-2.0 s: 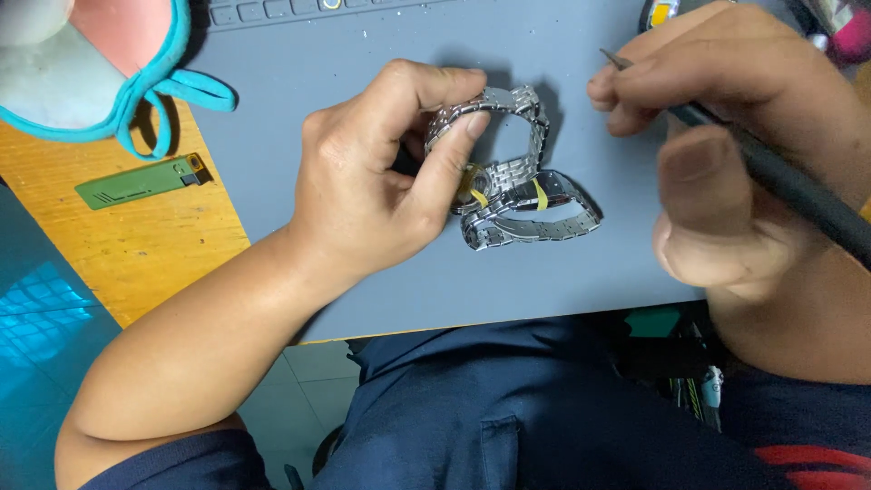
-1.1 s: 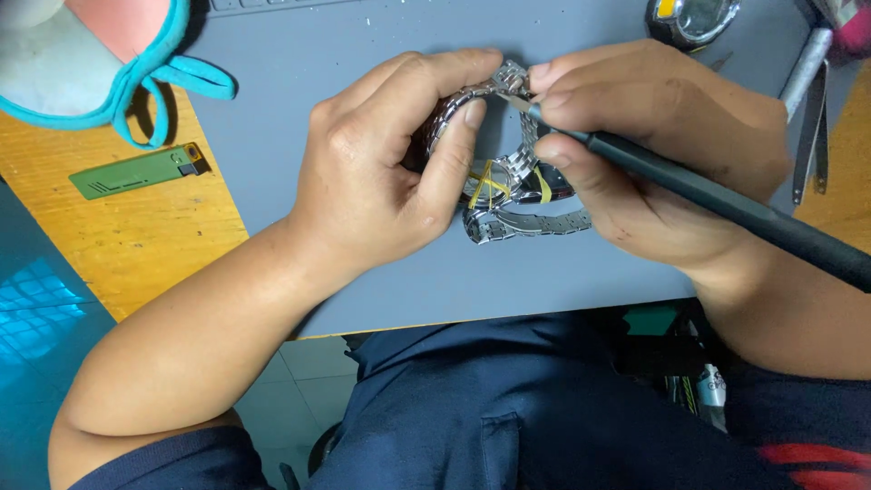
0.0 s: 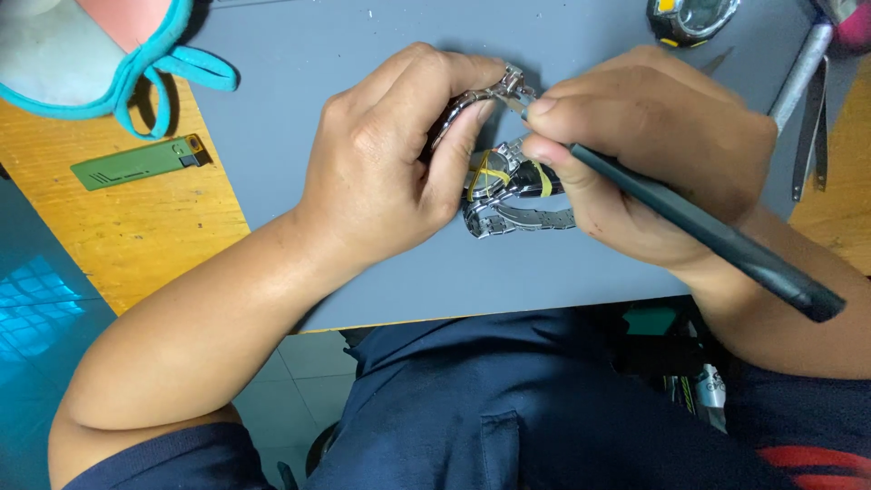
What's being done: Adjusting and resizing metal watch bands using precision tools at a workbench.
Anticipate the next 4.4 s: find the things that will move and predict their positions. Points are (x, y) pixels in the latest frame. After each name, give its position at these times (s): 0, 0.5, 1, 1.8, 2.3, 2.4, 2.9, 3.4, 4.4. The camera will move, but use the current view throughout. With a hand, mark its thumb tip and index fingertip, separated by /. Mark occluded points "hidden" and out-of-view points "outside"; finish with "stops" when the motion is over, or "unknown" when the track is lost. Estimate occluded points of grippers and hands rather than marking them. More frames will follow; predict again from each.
silver metal-link watch with round case and crossed yellow rubber band: (483, 133) (489, 136) (487, 141) (483, 138) (477, 119) (479, 116) (487, 109) (488, 122) (465, 136)
black pen-shaped pin pusher tool: (680, 214) (664, 198) (687, 203) (667, 197) (699, 177) (675, 196) (681, 214) (658, 241) (635, 262)
left hand: (479, 98)/(494, 73) (479, 103)/(494, 79) (485, 115)/(495, 87) (484, 110)/(499, 73) (454, 130)/(470, 10) (462, 120)/(463, 7) (441, 83)/(471, 18) (420, 80)/(470, 94) (448, 116)/(440, 132)
right hand: (520, 134)/(536, 127) (507, 123)/(526, 115) (506, 129)/(556, 138) (509, 118)/(530, 120) (524, 94)/(541, 100) (512, 107)/(543, 103) (542, 103)/(557, 129) (541, 174)/(540, 176) (514, 181)/(515, 197)

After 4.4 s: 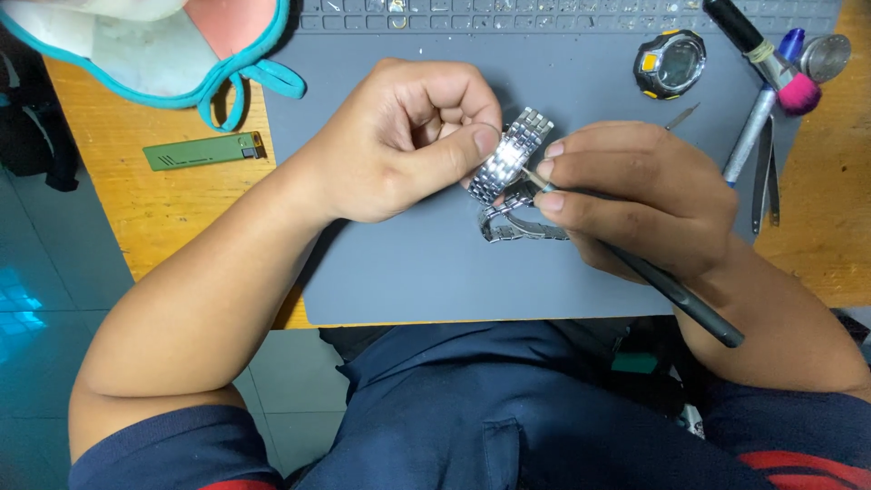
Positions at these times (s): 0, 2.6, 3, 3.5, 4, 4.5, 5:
silver metal-link watch with round case and crossed yellow rubber band: (509, 161) (534, 175) (523, 161) (544, 158) (543, 159) (558, 159) (586, 127)
black pen-shaped pin pusher tool: (637, 263) (624, 203) (625, 193) (645, 183) (644, 181) (710, 203) (718, 235)
left hand: (497, 145)/(490, 156) outside/(567, 14) (547, 177)/(535, 181) (519, 130)/(529, 174) (514, 126)/(526, 163) (548, 195)/(544, 187) (527, 201)/(531, 197)
right hand: (541, 199)/(543, 210) (554, 184)/(589, 169) (542, 185)/(588, 152) (559, 171)/(598, 135) (558, 165)/(592, 139) (631, 209)/(664, 114) (607, 204)/(671, 151)

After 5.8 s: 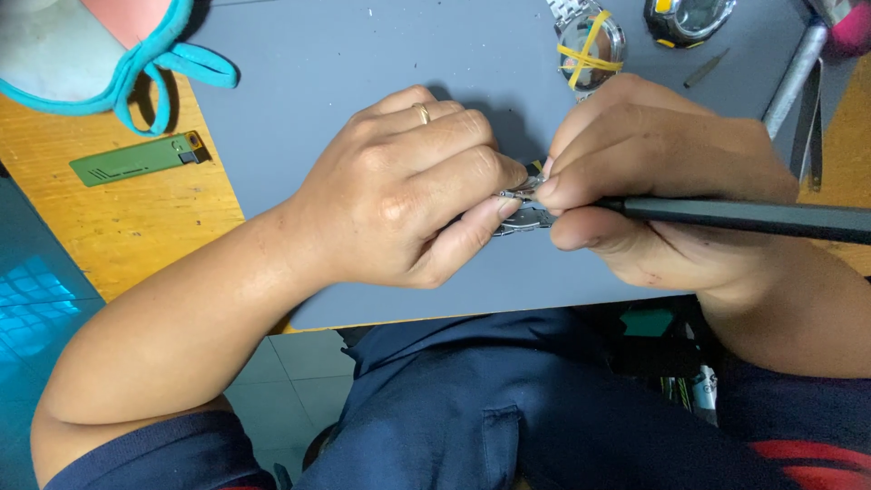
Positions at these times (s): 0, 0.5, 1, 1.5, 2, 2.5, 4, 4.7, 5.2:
silver metal-link watch with round case and crossed yellow rubber band: (585, 75) (584, 73) (578, 73) (573, 75) (568, 77) (576, 118) (584, 117) (575, 109) (577, 106)
black pen-shaped pin pusher tool: (721, 215) (717, 189) (705, 187) (673, 236) (668, 232) (698, 259) (744, 291) (655, 340) (671, 326)
left hand: (512, 188)/(507, 190) (516, 184)/(496, 184) (498, 181)/(472, 183) (499, 177)/(470, 185) (490, 184)/(473, 189) (497, 184)/(479, 184) (502, 166)/(488, 162) (496, 168)/(475, 173) (498, 167)/(477, 172)
right hand: (535, 239)/(550, 199) (529, 228)/(552, 193) (495, 195)/(530, 190) (478, 187)/(511, 194) (485, 188)/(509, 203) (574, 317)/(586, 165) unknown

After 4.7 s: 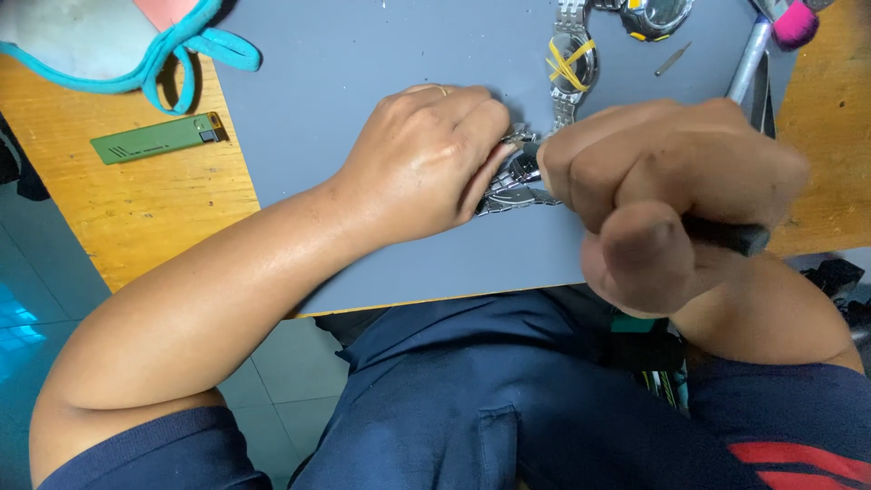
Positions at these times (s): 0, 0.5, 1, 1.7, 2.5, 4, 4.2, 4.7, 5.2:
silver metal-link watch with round case and crossed yellow rubber band: (569, 82) (570, 79) (568, 77) (565, 75) (567, 72) (456, 75) (467, 76) (497, 73) (502, 78)
black pen-shaped pin pusher tool: (660, 207) (671, 199) (658, 197) (660, 192) (667, 178) (657, 66) (661, 68) (617, 139) (597, 154)
left hand: (501, 138)/(484, 141) (503, 138)/(486, 141) (501, 135)/(488, 140) (502, 134)/(489, 139) (504, 134)/(491, 138) (437, 56)/outside (453, 53)/outside (503, 94)/(529, 107) (506, 112)/(510, 120)
right hand: (611, 232)/(652, 252) (621, 197)/(663, 238) (608, 193)/(644, 240) (614, 171)/(665, 228) (609, 164)/(672, 221) (781, 111)/(735, 31) (711, 114)/(714, 51) (634, 154)/(626, 106) (611, 160)/(572, 187)

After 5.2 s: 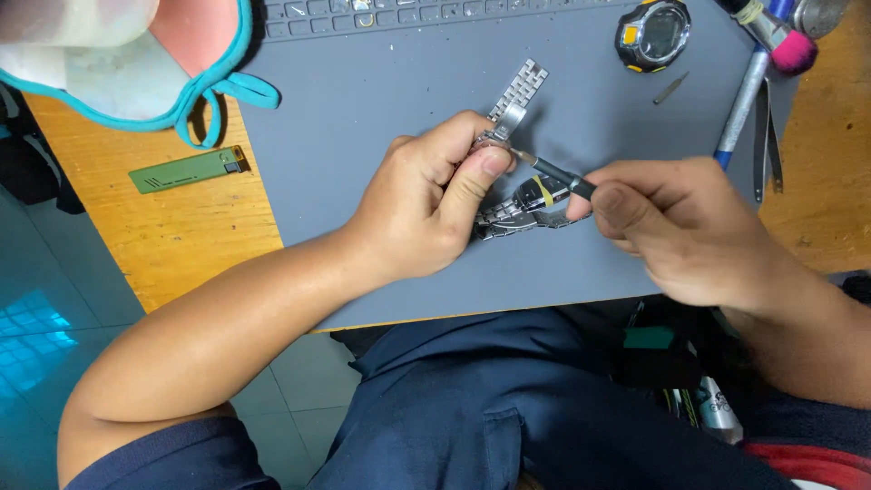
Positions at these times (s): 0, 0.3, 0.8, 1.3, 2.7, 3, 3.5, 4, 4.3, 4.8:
silver metal-link watch with round case and crossed yellow rubber band: (501, 128) (497, 129) (505, 133) (499, 130) (492, 142) (495, 142) (465, 151) (442, 130) (438, 133) (447, 128)
black pen-shaped pin pusher tool: (592, 192) (592, 182) (606, 185) (598, 188) (601, 194) (603, 194) (718, 174) (534, 182) (509, 192) (543, 171)
left hand: (504, 158)/(509, 164) (505, 152)/(514, 166) (519, 166)/(508, 196) (512, 160)/(504, 187) (526, 175)/(538, 185) (514, 179)/(529, 190) (498, 202)/(475, 221) (480, 191)/(454, 207) stops
right hand: (604, 199)/(570, 222) (601, 193)/(603, 174) (618, 202)/(609, 176) (584, 202)/(586, 190) (584, 202)/(588, 201) (589, 197)/(584, 197) (645, 180)/(661, 142) (523, 189)/(516, 189) (518, 191)/(521, 182) (523, 185)/(518, 166)

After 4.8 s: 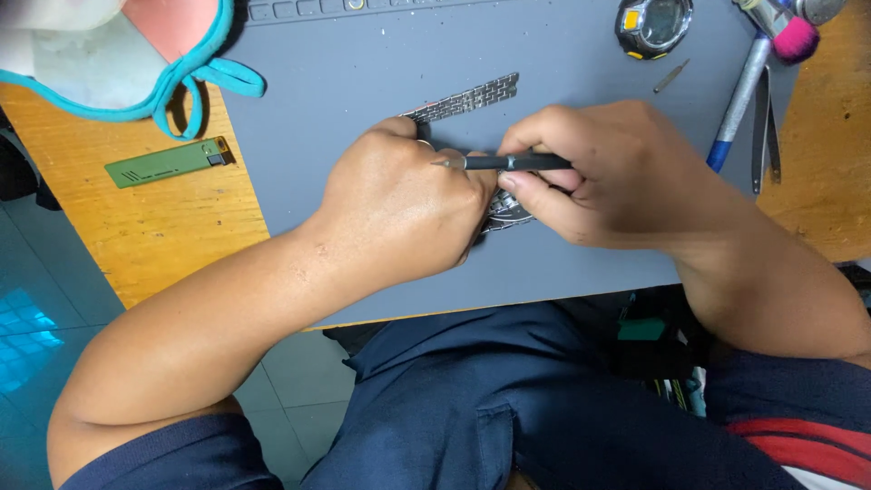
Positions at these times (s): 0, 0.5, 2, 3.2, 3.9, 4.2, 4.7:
silver metal-link watch with round case and crossed yellow rubber band: (435, 117) (439, 102) (431, 96) (441, 90) (472, 97) (468, 89) (463, 77)
black pen-shaped pin pusher tool: (538, 162) (525, 181) (527, 173) (569, 129) (622, 183) (622, 183) hidden
metal tweezers: (765, 128) (765, 128) (765, 128) (765, 128) (809, 122) (708, 149) (614, 148)
left hand: (468, 187)/(447, 203) (483, 169)/(485, 160) (494, 156)/(494, 141) (517, 125)/(484, 144) (526, 153)/(527, 125) (520, 141)/(520, 114) (502, 132)/(511, 97)
right hand: (517, 177)/(510, 158) (534, 179)/(538, 174) (539, 160)/(539, 160) (547, 135)/(541, 119) (807, 163)/(827, 127) (629, 165)/(661, 125) (552, 165)/(574, 138)

